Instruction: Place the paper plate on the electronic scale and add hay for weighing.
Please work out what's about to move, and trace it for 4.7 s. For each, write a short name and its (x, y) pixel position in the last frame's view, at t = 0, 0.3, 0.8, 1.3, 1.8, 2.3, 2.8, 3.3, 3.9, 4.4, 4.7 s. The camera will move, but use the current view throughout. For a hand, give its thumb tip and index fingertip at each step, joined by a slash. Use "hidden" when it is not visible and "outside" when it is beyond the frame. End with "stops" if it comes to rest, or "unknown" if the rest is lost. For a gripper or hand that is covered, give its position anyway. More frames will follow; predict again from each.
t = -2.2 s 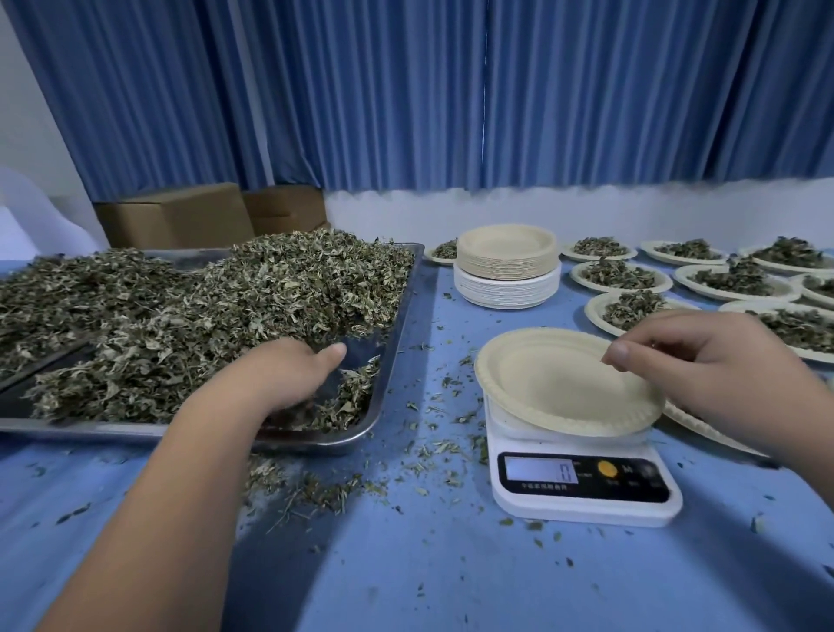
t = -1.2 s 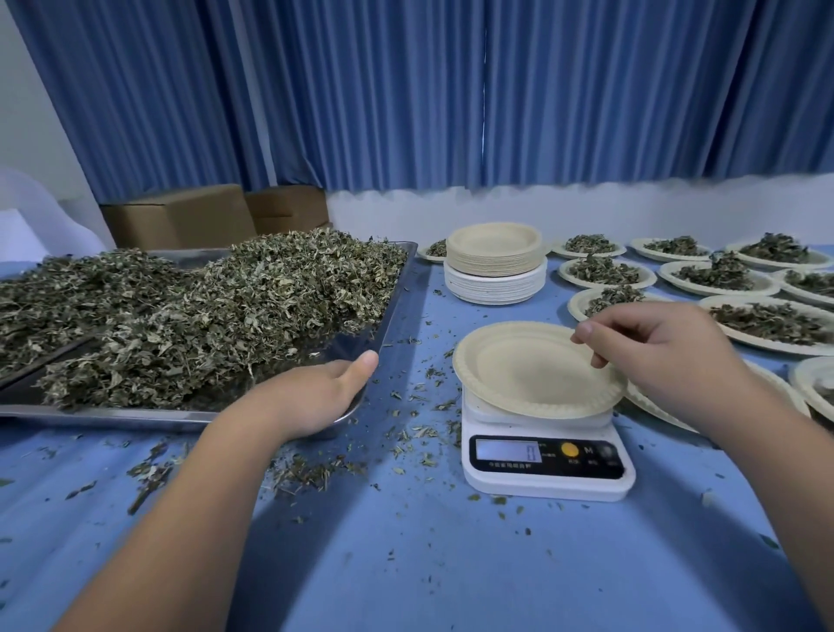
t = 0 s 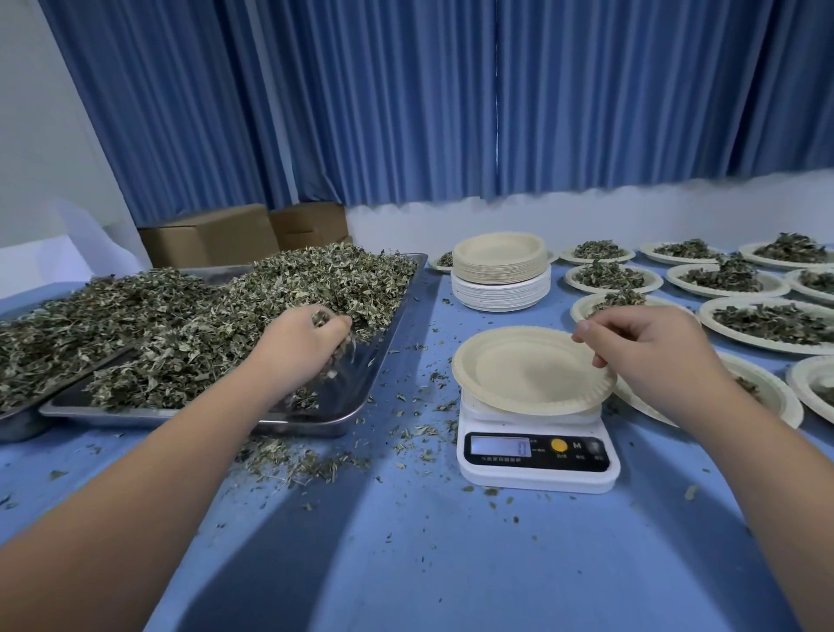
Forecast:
handful of dried hay leaves: (326, 331) (446, 276) (531, 379) stops
handful of dried hay leaves: hidden hidden hidden hidden hidden hidden hidden hidden (301, 321) (324, 265) (455, 235)
left hand: (349, 313)/(349, 333) (462, 249)/(464, 283) (555, 301)/(554, 299) (383, 316)/(392, 307) (309, 349)/(281, 320) (318, 363)/(314, 327) (321, 329)/(306, 317) (319, 318)/(305, 313) (314, 313)/(289, 336) (341, 259)/(322, 255) (470, 229)/(466, 242)
right hand: (580, 324)/(575, 345) (587, 317)/(582, 340) (593, 317)/(585, 337) (578, 320)/(577, 346) (576, 319)/(574, 351) (571, 323)/(565, 352) (576, 321)/(574, 350) (578, 322)/(574, 349) (579, 319)/(573, 348) (586, 315)/(585, 348) (594, 310)/(589, 341)

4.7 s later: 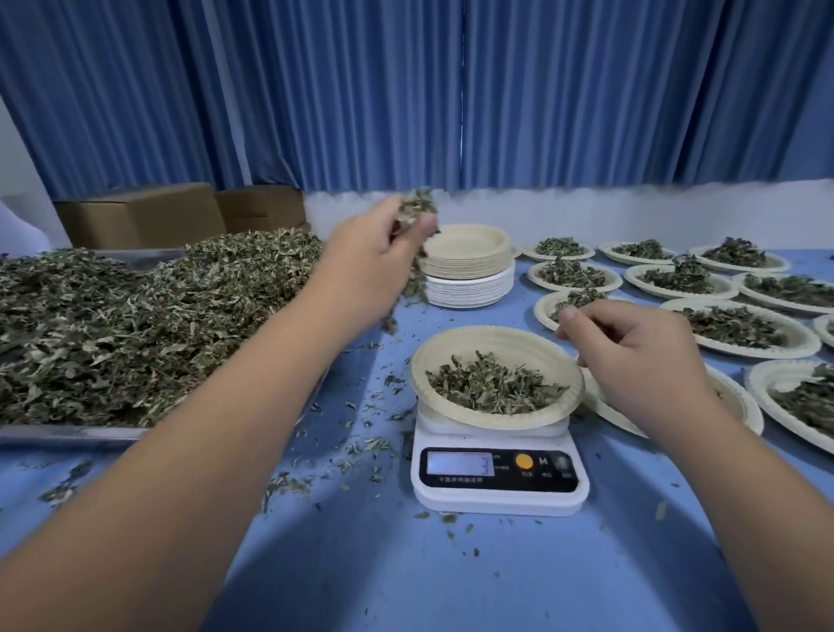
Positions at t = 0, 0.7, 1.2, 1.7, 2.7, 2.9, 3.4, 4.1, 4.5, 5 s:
handful of dried hay leaves: (414, 222) (489, 288) (447, 293) (484, 314) hidden hidden hidden hidden hidden hidden
handful of dried hay leaves: hidden hidden hidden hidden hidden hidden hidden (264, 331) (267, 316) (486, 267)
left hand: (432, 214)/(427, 230) (498, 290)/(503, 289) (446, 290)/(465, 292) (493, 312)/(507, 268) (297, 357)/(307, 335) (293, 400)/(301, 358) (274, 390)/(293, 376) (270, 330)/(264, 328) (282, 311)/(286, 317) (495, 262)/(499, 270)
right hand: (565, 311)/(559, 345) (569, 309)/(573, 346) (567, 310)/(568, 347) (564, 312)/(563, 349) (551, 320)/(549, 354) (550, 323)/(547, 356) (553, 320)/(547, 353) (557, 319)/(554, 355) (562, 316)/(558, 350) (575, 306)/(572, 342)

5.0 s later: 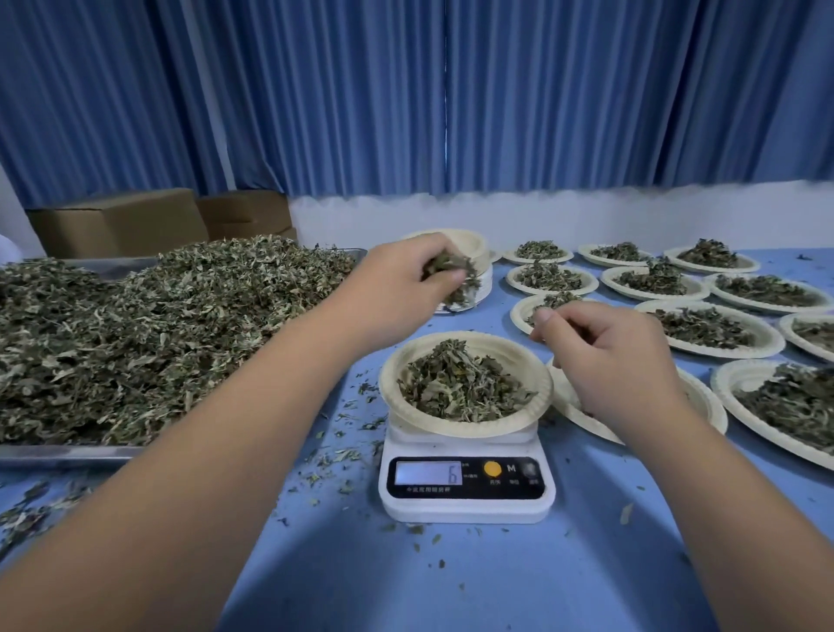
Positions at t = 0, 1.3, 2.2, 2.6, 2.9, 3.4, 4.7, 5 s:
beige paper plate: (467, 384) (467, 384) (467, 384) (463, 383) (477, 361) outside hidden hidden
left hand: (461, 269)/(465, 277) (263, 406)/(282, 382) (372, 351)/(380, 331) (398, 368)/(398, 356) (390, 353)/(401, 333) outside unknown
right hand: (541, 312)/(539, 348) (530, 325)/(532, 359) (540, 342)/(547, 359) (535, 352)/(554, 393) (566, 336)/(557, 335) outside unknown

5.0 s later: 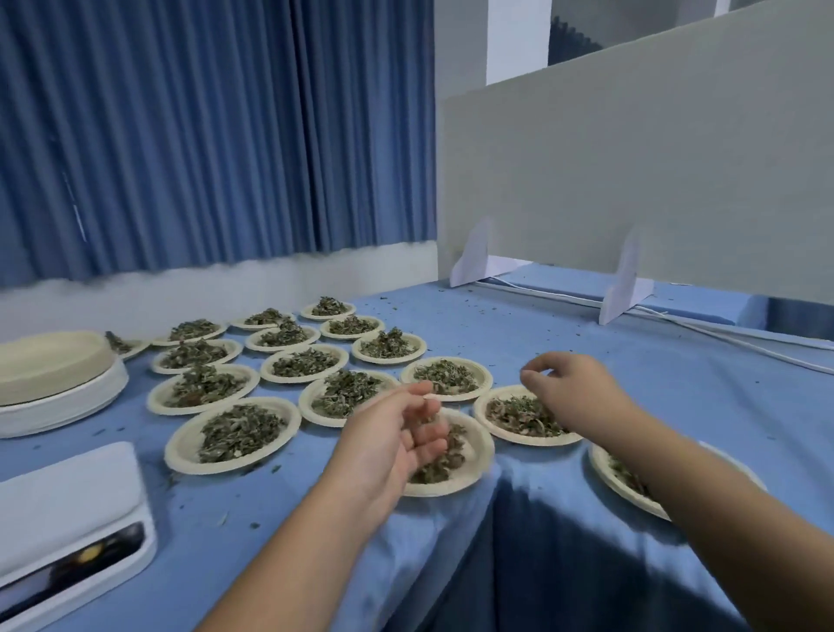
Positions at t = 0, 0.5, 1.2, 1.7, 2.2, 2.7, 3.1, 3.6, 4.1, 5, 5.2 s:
beige paper plate: hidden (36, 355) (36, 355) (30, 356) (10, 344) outside (16, 496) (45, 495) stops
left hand: (421, 402)/(437, 387) outside outside outside outside outside outside outside outside outside outside
right hand: (525, 373)/(518, 382) (128, 397)/(122, 412) outside/(6, 370) (18, 367)/(12, 379) outside/(7, 368) (7, 489)/outside (46, 511)/outside (84, 460)/(53, 476) (88, 447)/(62, 464) (100, 434)/(79, 452) (106, 432)/(82, 451)

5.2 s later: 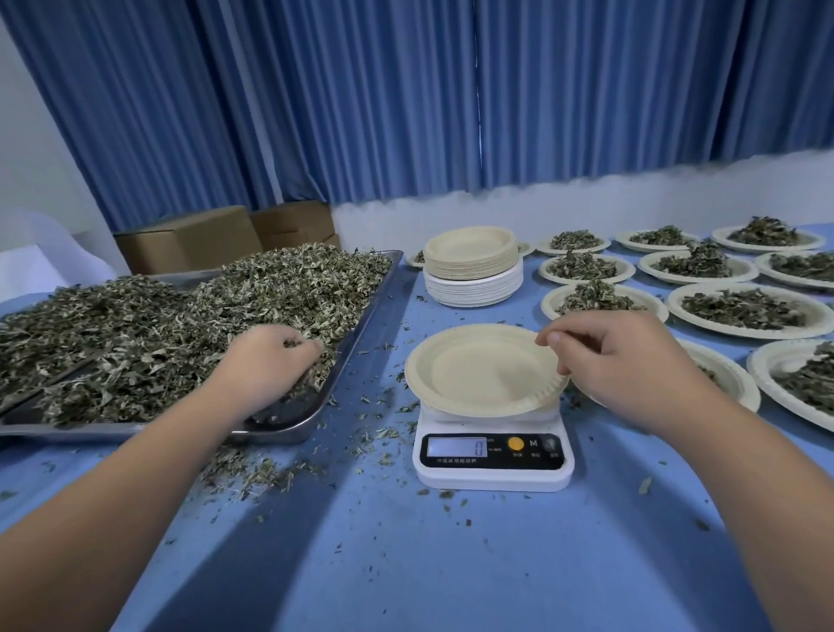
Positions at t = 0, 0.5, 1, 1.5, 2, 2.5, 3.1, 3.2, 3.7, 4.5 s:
handful of dried hay leaves: (294, 344) (485, 297) (489, 376) (489, 376) (489, 376) (489, 376) (489, 376) (489, 376) (489, 376) hidden
handful of dried hay leaves: hidden hidden hidden hidden hidden hidden (299, 332) (308, 310) (467, 324) hidden
left hand: (323, 338)/(314, 364) (519, 289)/(500, 303) (453, 313)/(435, 292) (307, 354)/(277, 390) (351, 384)/(328, 393) (328, 378)/(293, 418) (322, 316)/(300, 350) (332, 294)/(311, 333) (498, 265)/(472, 308) (385, 388)/(390, 392)

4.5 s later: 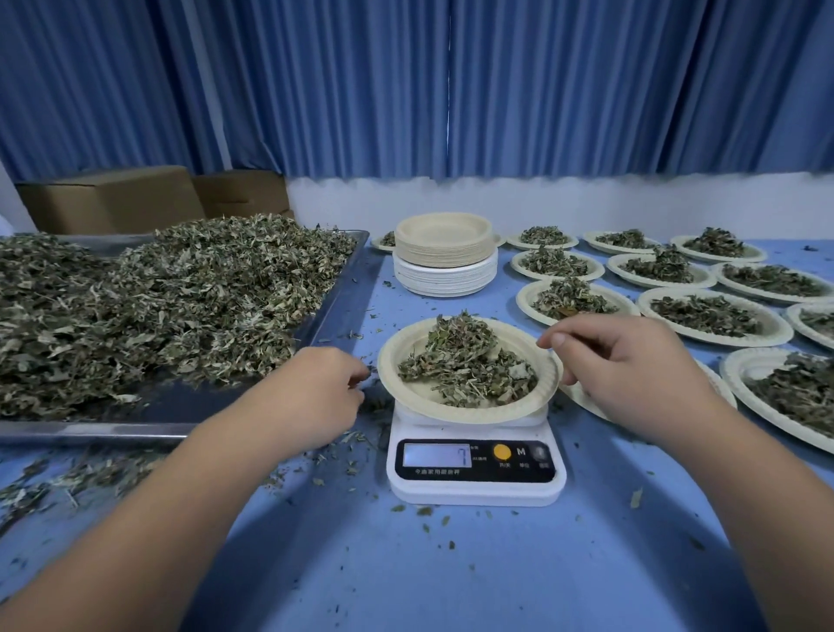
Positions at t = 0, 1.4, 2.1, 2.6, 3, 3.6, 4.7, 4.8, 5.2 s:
pinch of dried hay leaves: hidden hidden hidden (462, 326) (461, 297) (456, 323) hidden hidden hidden
left hand: (353, 384)/(357, 388) (290, 331)/(304, 334) (459, 305)/(472, 290) (463, 338)/(472, 317) (473, 299)/(459, 293) (452, 297)/(478, 307) (349, 276)/(393, 269) (303, 275)/(346, 268) (234, 291)/(263, 290)

